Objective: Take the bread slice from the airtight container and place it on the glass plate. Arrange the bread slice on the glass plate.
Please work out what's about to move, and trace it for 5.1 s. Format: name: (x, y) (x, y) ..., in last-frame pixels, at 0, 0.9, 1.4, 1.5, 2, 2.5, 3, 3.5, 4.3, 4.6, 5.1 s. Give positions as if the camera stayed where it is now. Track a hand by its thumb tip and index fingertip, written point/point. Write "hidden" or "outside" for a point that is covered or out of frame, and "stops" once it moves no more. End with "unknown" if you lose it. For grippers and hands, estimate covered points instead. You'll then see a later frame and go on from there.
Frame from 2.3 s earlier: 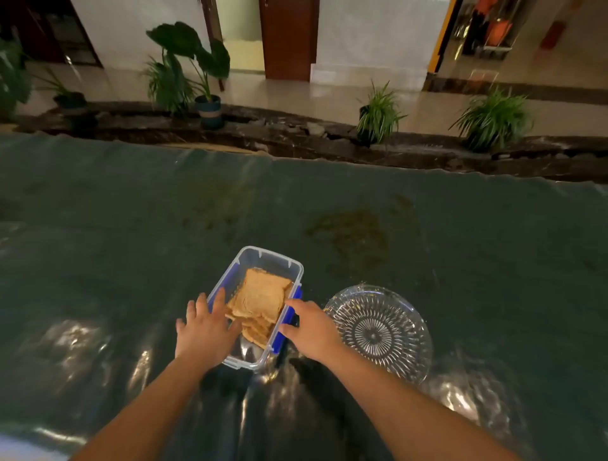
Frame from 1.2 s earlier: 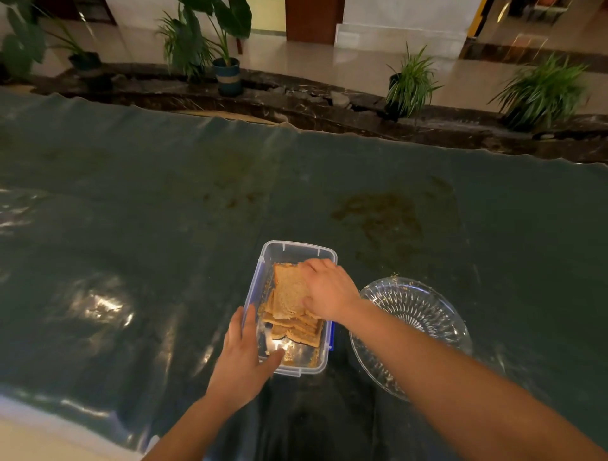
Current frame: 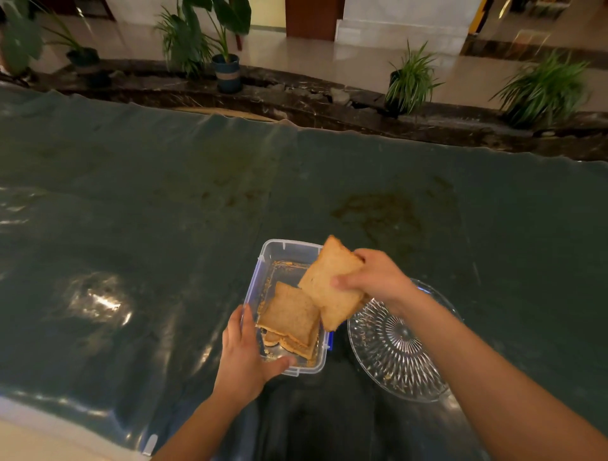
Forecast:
brown bread slice: (332, 281) (402, 330) (396, 328) (396, 328) (396, 328) (396, 328) (396, 328) (396, 328) (396, 328) (401, 332) (401, 318)
brown bread slice: (359, 304) (381, 337) (388, 344) (388, 344) (388, 344) (388, 344) (388, 344) (388, 344) (388, 344) hidden hidden
brown bread slice: (289, 313) (289, 313) (289, 313) (289, 313) (285, 316) (318, 290) (410, 321) (415, 326) (420, 333) (423, 332) (428, 319)
brown bread slice: (295, 343) (295, 343) (295, 343) (295, 343) (283, 343) (319, 321) (411, 355) (414, 361) (425, 369) (432, 366) (440, 344)
left hand: (295, 356)/(243, 302) (294, 355)/(246, 303) (293, 354)/(245, 303) (292, 354)/(244, 303) (293, 355)/(244, 307) (292, 357)/(245, 308) (291, 355)/(245, 308) (288, 354)/(246, 308) (374, 358)/(361, 319) (396, 334)/(384, 323) (405, 316)/(387, 303)
right hand: (336, 286)/(345, 269) (407, 327)/(416, 313) (297, 287)/(296, 264) (285, 295)/(284, 278) (284, 324)/(293, 297) (314, 292)/(328, 275) (409, 323)/(420, 310) (409, 327)/(426, 320) (421, 338)/(426, 331) (422, 334)/(425, 330) (421, 324)/(429, 322)

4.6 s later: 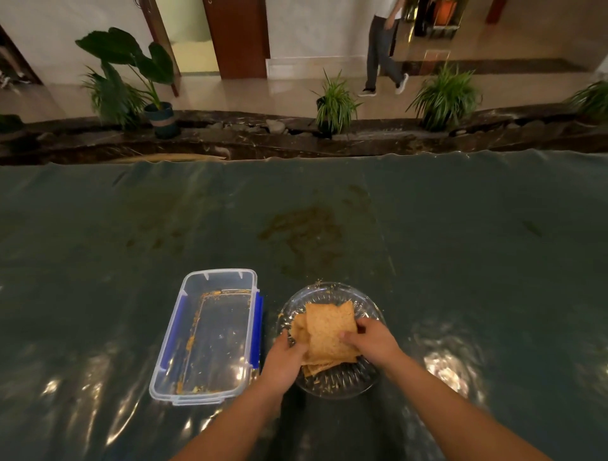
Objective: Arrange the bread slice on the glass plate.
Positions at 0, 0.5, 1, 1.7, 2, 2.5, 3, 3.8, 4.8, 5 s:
brown bread slice: (303, 336) (309, 322) (312, 311) (312, 311) (315, 312) (322, 341) (328, 369) (327, 361) stops
brown bread slice: (332, 331) (337, 319) (340, 306) (343, 314) (347, 321) (350, 340) (346, 357) (348, 340) stops
brown bread slice: (326, 360) (328, 344) (328, 330) hidden hidden hidden (322, 345) (319, 342) stops
left hand: (310, 338)/(305, 331) (319, 320)/(309, 311) (322, 309)/(306, 299) (321, 319)/(303, 292) (328, 326)/(312, 295) (330, 334)/(313, 305) (325, 353)/(305, 329) (312, 336)/(309, 328) (308, 342)/(309, 340) (305, 345)/(308, 338)
right hand: (340, 333)/(346, 329) (339, 323)/(350, 321) (343, 310)/(353, 304) (345, 322)/(357, 302) (349, 330)/(359, 310) (353, 348)/(365, 326) (350, 360)/(362, 349) (354, 338)/(359, 326) stops

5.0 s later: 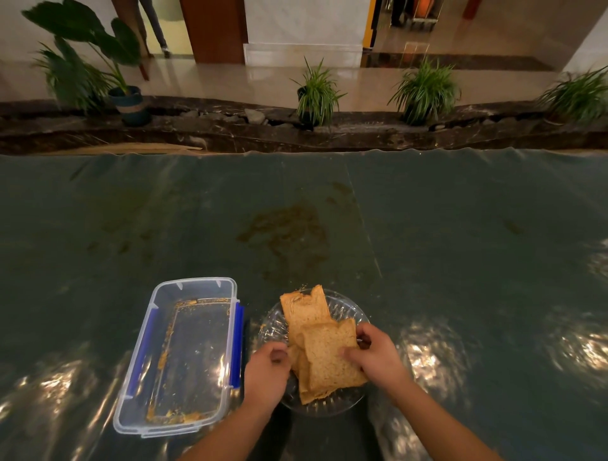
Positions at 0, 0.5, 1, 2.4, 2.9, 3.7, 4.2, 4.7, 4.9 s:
brown bread slice: (333, 355) (337, 357) (330, 361) (326, 357) (342, 337) stops
brown bread slice: (303, 358) (305, 358) (301, 355) (293, 349) (290, 336) stops
left hand: (289, 358)/(292, 352) (291, 350)/(294, 343) (295, 344)/(292, 328) (296, 355)/(296, 343) (277, 315)/(272, 314) (270, 334)/(259, 312) (265, 344)/(261, 317) (279, 379)/(286, 373) (287, 387)/(295, 382)
right hand: (342, 352)/(348, 341) (344, 354)/(348, 339) (337, 359)/(343, 342) (334, 352)/(333, 336) (353, 329)/(356, 320) (355, 331)/(355, 318) (350, 342)/(358, 318) (355, 371)/(352, 369) (349, 385)/(353, 390)

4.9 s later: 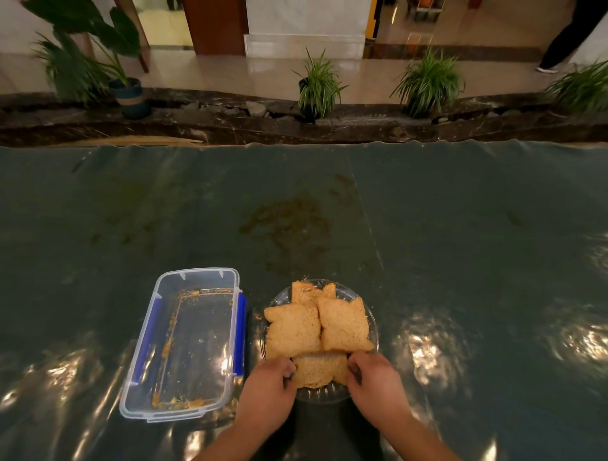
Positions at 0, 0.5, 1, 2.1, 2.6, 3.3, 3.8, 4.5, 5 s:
left hand: (289, 375)/(297, 370) (285, 368)/(290, 355) (285, 348)/(270, 314) (301, 367)/(301, 334) (300, 376)/(302, 344) (288, 350)/(283, 318) (292, 350)/(295, 332) (291, 352)/(276, 320) (288, 356)/(270, 320)
right hand: (350, 374)/(354, 379) (349, 366)/(351, 371) (356, 327)/(360, 307) (327, 338)/(324, 311) (337, 348)/(339, 320) (366, 338)/(362, 316) (361, 338)/(367, 312) (330, 300)/(334, 295) (337, 299)/(333, 291)

